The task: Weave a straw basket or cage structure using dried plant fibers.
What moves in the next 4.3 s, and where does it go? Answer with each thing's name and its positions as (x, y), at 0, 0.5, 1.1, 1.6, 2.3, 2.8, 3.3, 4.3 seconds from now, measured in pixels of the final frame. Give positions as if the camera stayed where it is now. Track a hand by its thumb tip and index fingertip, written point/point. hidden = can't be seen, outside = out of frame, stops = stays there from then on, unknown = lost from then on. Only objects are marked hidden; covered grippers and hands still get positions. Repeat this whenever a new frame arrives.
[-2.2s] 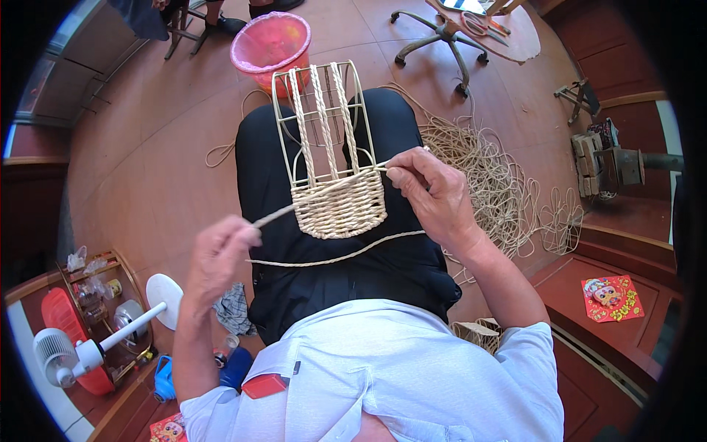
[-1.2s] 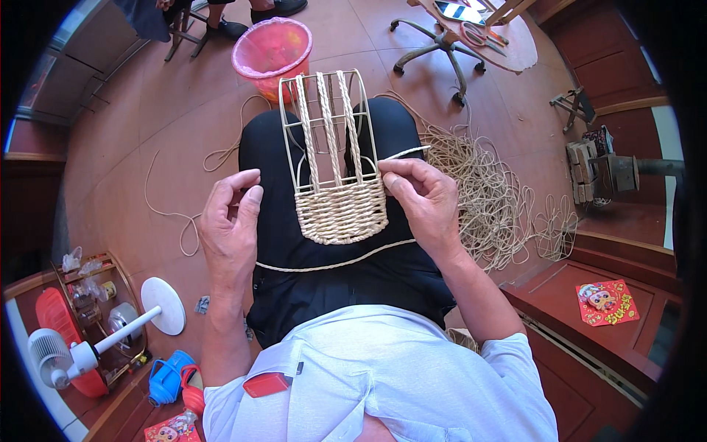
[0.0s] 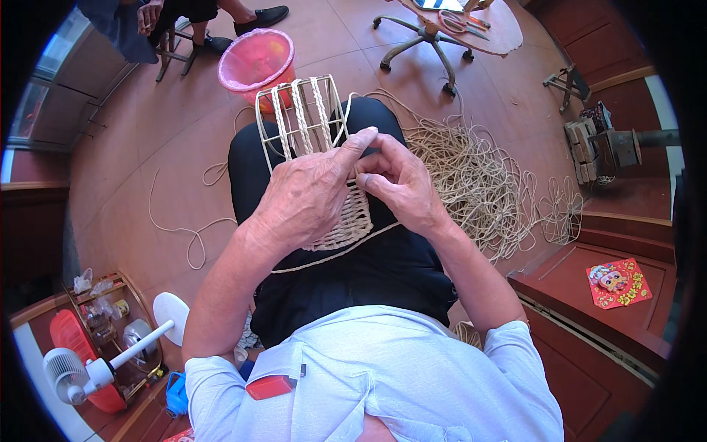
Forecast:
long straw weaving cord: (348, 110) (353, 101) (352, 102) (349, 103) (345, 110) (342, 118) (371, 226) (236, 177)
left hand: (342, 176)/(372, 125) (330, 172)/(349, 137) (346, 200)/(347, 188) (345, 190)/(340, 183) (359, 191)/(367, 179) (357, 199)/(366, 168) (351, 225)/(347, 195) (181, 178)/(198, 187)
right hand: (365, 175)/(356, 143) (361, 181)/(338, 146) (353, 188)/(325, 160) (356, 192)/(325, 162) (365, 188)/(327, 157) (366, 202)/(335, 156) (364, 202)/(369, 138) (399, 196)/(411, 150)

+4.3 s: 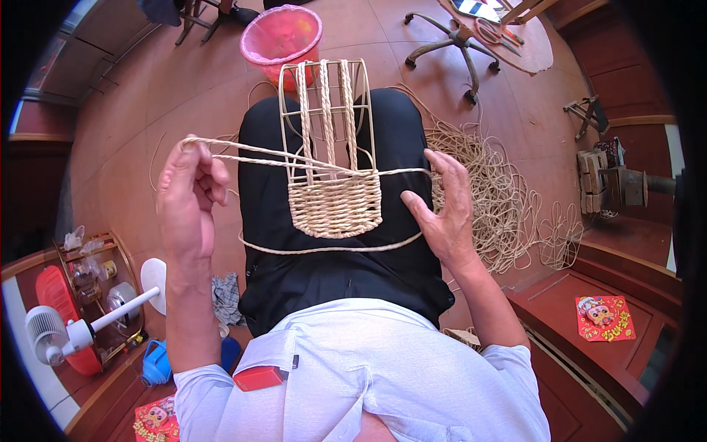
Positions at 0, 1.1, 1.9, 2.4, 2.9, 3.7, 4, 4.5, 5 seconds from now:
long straw weaving cord: (249, 149) (232, 80) (341, 43) (323, 133) (312, 173) (277, 158) (269, 150) (264, 146) (288, 148)
left hand: (190, 143)/(206, 154) (156, 53)/(171, 48) (336, 132)/(322, 71) (319, 150)/(312, 106) (280, 188)/(295, 169) (247, 165)/(254, 146) (239, 154)/(248, 137) (263, 185)/(260, 161) (284, 184)/(282, 175)
right hand: (411, 195)/(430, 150) (363, 193)/(353, 171) (351, 192)/(352, 165) (351, 190)/(354, 165) (350, 196)/(353, 180) (340, 202)/(329, 183) (329, 204)/(315, 184) (322, 207)/(314, 184) (321, 208)/(316, 186)

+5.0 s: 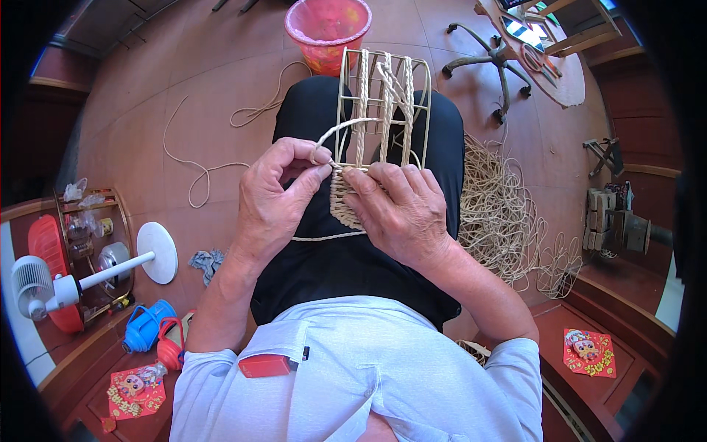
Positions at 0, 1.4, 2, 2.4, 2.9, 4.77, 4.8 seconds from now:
long straw weaving cord: (334, 129) (354, 125) (365, 121) (386, 118) (399, 122) (479, 165) (478, 165)
left hand: (323, 165)/(322, 156) (320, 179)/(318, 170) (325, 168)/(326, 139) (348, 179)/(337, 116) (341, 166)/(336, 115) (280, 154)/(266, 162) (265, 149)/(253, 159)
right hand: (354, 197)/(355, 174) (357, 201)/(356, 180) (360, 200)/(358, 180) (414, 187)/(424, 161) (472, 161)/(476, 142) (526, 185)/(529, 179) (523, 183)/(527, 177)

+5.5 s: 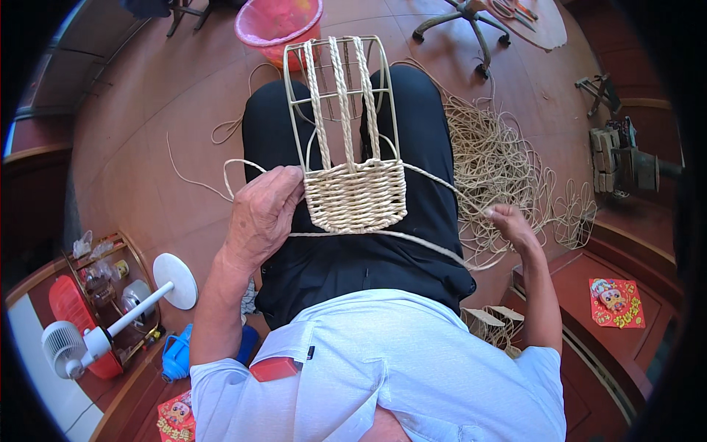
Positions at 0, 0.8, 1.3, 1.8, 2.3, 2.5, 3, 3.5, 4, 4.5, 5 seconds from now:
partly woven wire-frame basket: (347, 139) (326, 138) (326, 138) (329, 143) (340, 141) (343, 141) (344, 140) (358, 138) (354, 139) (350, 138) (347, 130)
long straw weaving cord: (447, 186) (426, 107) (410, 67) (420, 125) (423, 125) (424, 124) (434, 154) (435, 140) (431, 146) (429, 148) (359, 191)
left hand: (303, 186)/(299, 181) (272, 190)/(280, 176) (272, 193)/(281, 179) (268, 196)/(277, 181) (278, 194)/(284, 180) (281, 192)/(287, 177) (215, 199)/(221, 184) (287, 194)/(292, 165) (315, 174)/(319, 163) (364, 163)/(364, 160) (334, 195)/(338, 201)
right hand: (485, 212)/(487, 222) (413, 175)/(414, 163) (376, 129)/(385, 124) (420, 150)/(422, 140) (391, 181)/(392, 173) (392, 184)/(392, 177) (396, 192)/(391, 180) (405, 183)/(402, 175) (400, 183)/(399, 178) (401, 181)/(403, 171) (374, 200)/(388, 193)

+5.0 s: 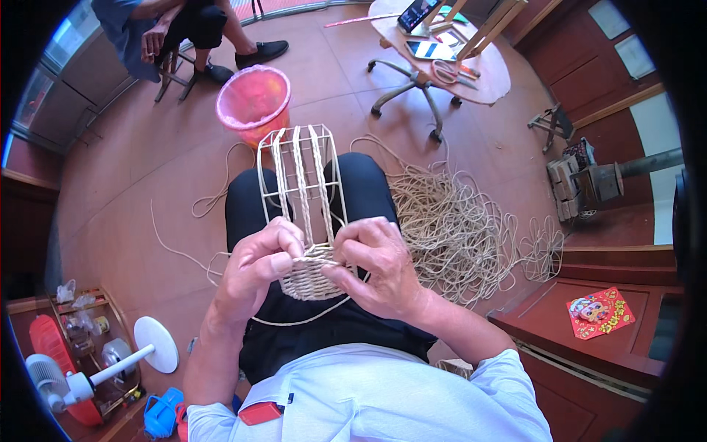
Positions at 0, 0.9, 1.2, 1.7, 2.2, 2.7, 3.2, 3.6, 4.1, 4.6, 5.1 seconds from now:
long straw weaving cord: (315, 261) (303, 239) (328, 237) (148, 221) (206, 235) (201, 241) (200, 241) (199, 247) stops
left hand: (294, 264)/(299, 269) (250, 241)/(283, 215) (348, 267)/(350, 261) (173, 247)/(203, 292) (247, 212)/(270, 213) (248, 214)/(272, 226) (247, 212)/(273, 228) (247, 213)/(273, 227) (247, 216)/(273, 228) (250, 215)/(274, 227) (253, 219)/(275, 229)
right hand: (331, 268)/(342, 261) (327, 264)/(333, 261) (333, 255)/(339, 278) (318, 269)/(313, 256) (323, 261)/(328, 267) (324, 265)/(330, 272) (322, 263)/(328, 272) (325, 276)/(328, 277) (317, 278)/(326, 274) (313, 278)/(321, 270) (302, 282)/(305, 271)

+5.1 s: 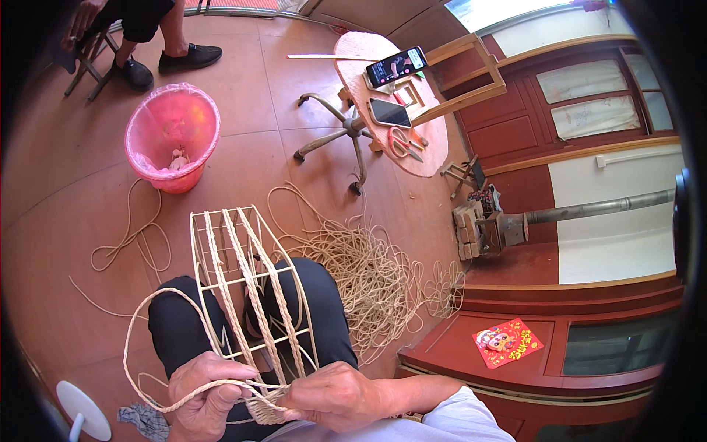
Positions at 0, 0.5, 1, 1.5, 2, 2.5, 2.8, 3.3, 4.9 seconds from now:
long straw weaving cord: (160, 409) (129, 382) (127, 318) (153, 381) (252, 359) outside (272, 394) outside (169, 334)
left hand: (234, 388)/(243, 373) (208, 379)/(207, 363) (214, 347)/(214, 339) (214, 348)/(209, 345) (271, 386)/(272, 370) outside outside/(216, 414) unknown
right hand: (288, 418)/(284, 406) (384, 266)/(365, 280) (336, 292)/(334, 292) (304, 391)/(297, 378) (314, 387)/(323, 376) (323, 401)/(304, 369) (338, 404)/(328, 397) (337, 420)/(299, 379) (494, 154)/(507, 115)

